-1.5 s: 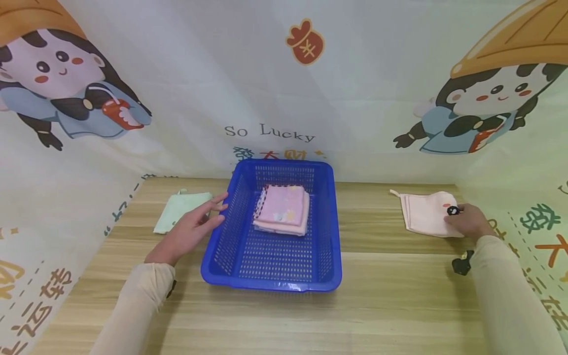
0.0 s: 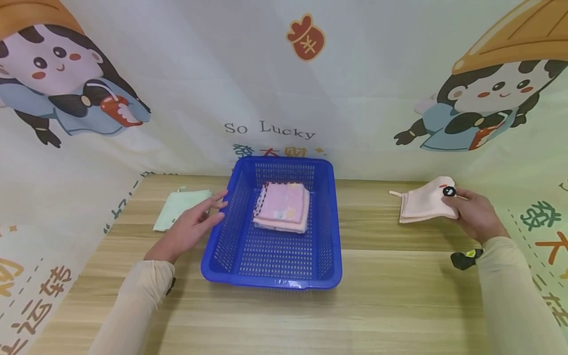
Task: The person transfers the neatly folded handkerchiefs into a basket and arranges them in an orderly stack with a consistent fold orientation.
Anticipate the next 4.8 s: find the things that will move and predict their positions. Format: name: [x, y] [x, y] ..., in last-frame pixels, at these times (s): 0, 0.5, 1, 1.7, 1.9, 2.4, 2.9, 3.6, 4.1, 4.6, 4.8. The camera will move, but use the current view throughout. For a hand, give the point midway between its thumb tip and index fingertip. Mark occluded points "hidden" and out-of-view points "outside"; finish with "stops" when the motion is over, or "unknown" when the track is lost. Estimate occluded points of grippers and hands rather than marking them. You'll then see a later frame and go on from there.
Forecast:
folded light pink handkerchief: [430, 200] [427, 193] [422, 185] [412, 179] [408, 177] [398, 175] [384, 173] [364, 172] [346, 172] [322, 173] [312, 172]
right hand: [427, 191] [423, 184] [419, 174] [410, 167] [407, 166] [397, 164] [384, 162] [365, 162] [347, 162] [327, 165] [319, 166]

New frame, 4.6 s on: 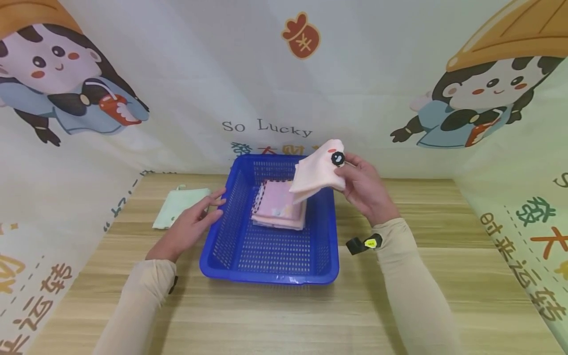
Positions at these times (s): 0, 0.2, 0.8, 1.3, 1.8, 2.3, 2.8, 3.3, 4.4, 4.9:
folded light pink handkerchief: [319, 171] [309, 170] [293, 173] [279, 176] [275, 177] [271, 181] [273, 190] [275, 193] [277, 196] [278, 197]
right hand: [324, 163] [316, 163] [302, 167] [288, 172] [284, 174] [280, 181] [281, 189] [287, 193] [291, 182] [288, 179]

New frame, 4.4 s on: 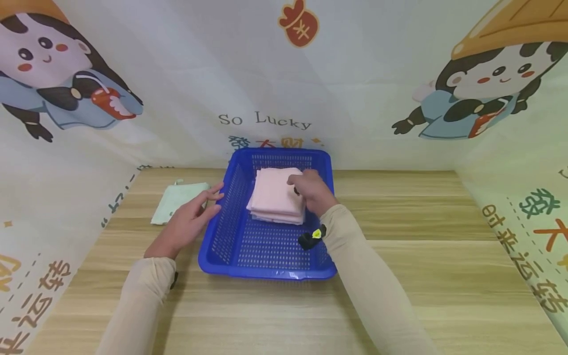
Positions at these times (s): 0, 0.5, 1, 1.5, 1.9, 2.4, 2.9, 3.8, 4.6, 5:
left hand: [222, 198] [222, 198] [220, 194] [207, 191] [198, 192] [188, 194] [180, 197] [163, 201] [170, 217] [171, 220]
right hand: [290, 176] [287, 174] [301, 180] [312, 189] [316, 201] [320, 209] stops

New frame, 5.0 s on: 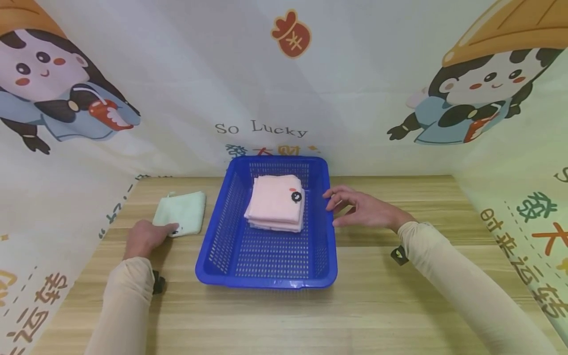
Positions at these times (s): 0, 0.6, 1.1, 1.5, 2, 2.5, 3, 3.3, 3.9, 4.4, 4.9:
folded mint green handkerchief: [179, 213] [179, 215] [177, 215] [175, 215] [175, 213] [174, 212] [172, 206] [174, 203] [169, 194] [169, 187] [170, 188]
left hand: [169, 229] [169, 229] [167, 228] [158, 218] [156, 217] [156, 216] [154, 213] [157, 211] [153, 201] [154, 192] [159, 183]

